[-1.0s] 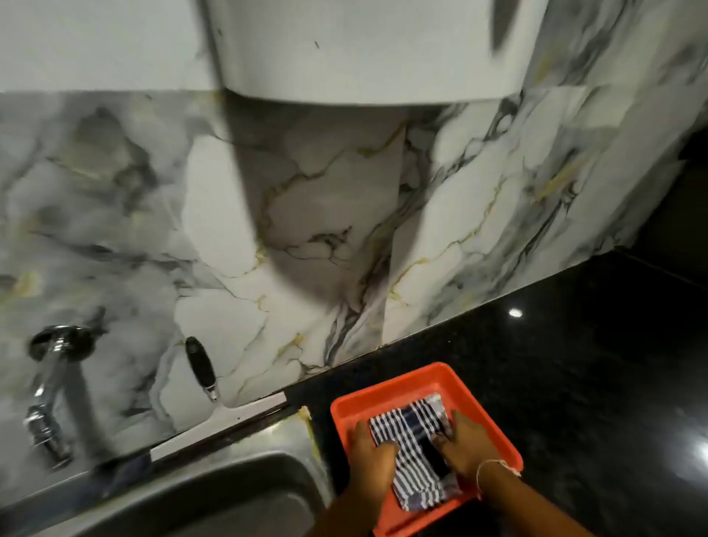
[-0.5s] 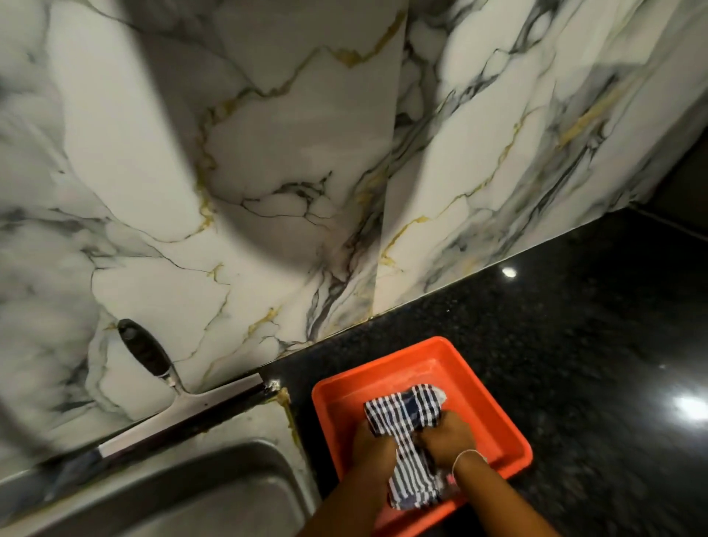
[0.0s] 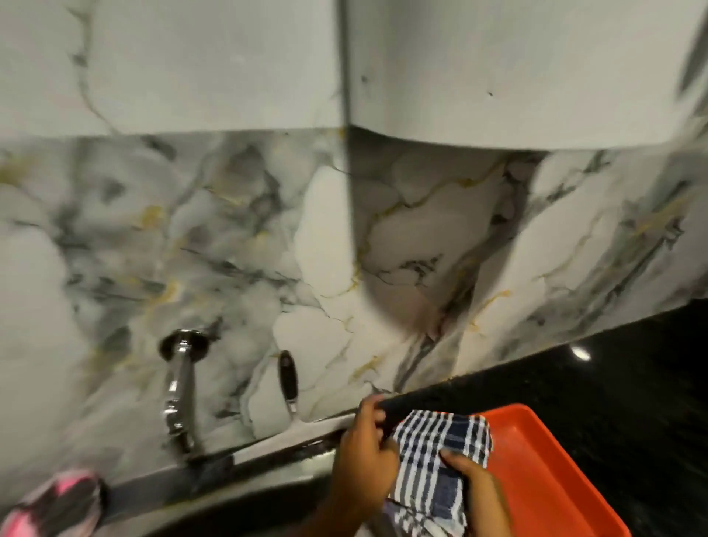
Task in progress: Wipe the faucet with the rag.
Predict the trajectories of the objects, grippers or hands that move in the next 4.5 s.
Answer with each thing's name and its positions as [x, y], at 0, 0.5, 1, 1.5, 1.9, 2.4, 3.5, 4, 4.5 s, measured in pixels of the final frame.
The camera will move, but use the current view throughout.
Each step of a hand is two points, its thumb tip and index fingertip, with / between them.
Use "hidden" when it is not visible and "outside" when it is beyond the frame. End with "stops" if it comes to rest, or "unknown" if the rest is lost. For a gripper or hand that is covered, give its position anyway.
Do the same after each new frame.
navy and white checkered rag: [435, 471] [168, 337] [194, 347] [170, 353] [141, 400] [144, 407] [117, 372] [145, 432] [166, 353]
left hand: [388, 434]/[385, 391] [80, 238]/[93, 188] [87, 239]/[96, 184] stops
right hand: [434, 457]/[425, 450] [142, 364]/[150, 367] [172, 353]/[162, 364] [146, 413]/[147, 375] [171, 350]/[138, 373] [168, 373]/[143, 391] [136, 398]/[131, 349] [124, 402]/[117, 414] [136, 387]/[131, 371]

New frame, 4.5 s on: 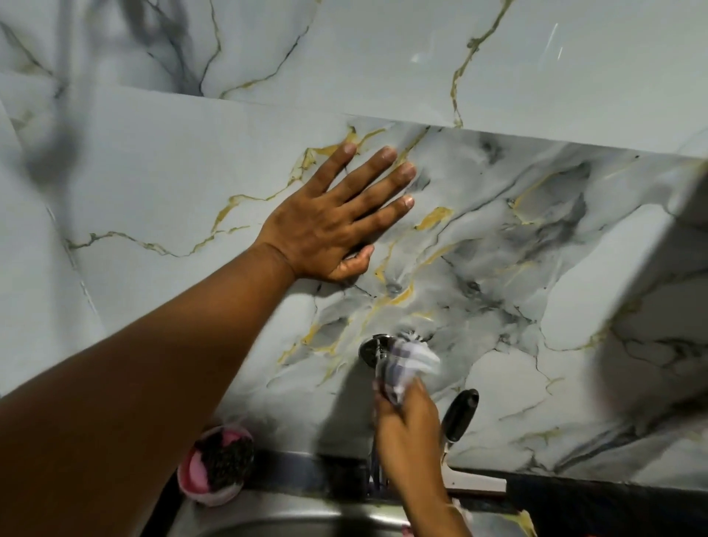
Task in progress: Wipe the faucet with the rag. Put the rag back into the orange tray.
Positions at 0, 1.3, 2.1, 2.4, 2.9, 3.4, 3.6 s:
navy and white checkered rag: [405, 368] [378, 454] [381, 442] [381, 408] [385, 413] [450, 480] outside
left hand: [375, 231]/[411, 179] [376, 230]/[411, 176] [377, 232]/[411, 178] [374, 232]/[408, 180] [375, 232]/[408, 179] [380, 242]/[403, 180] [532, 390]/[530, 374]
right hand: [372, 393]/[368, 373] [388, 408]/[350, 415] [400, 397]/[365, 402] [343, 462]/[345, 388] [341, 444]/[329, 424] [456, 535]/[447, 503] outside/[592, 536]

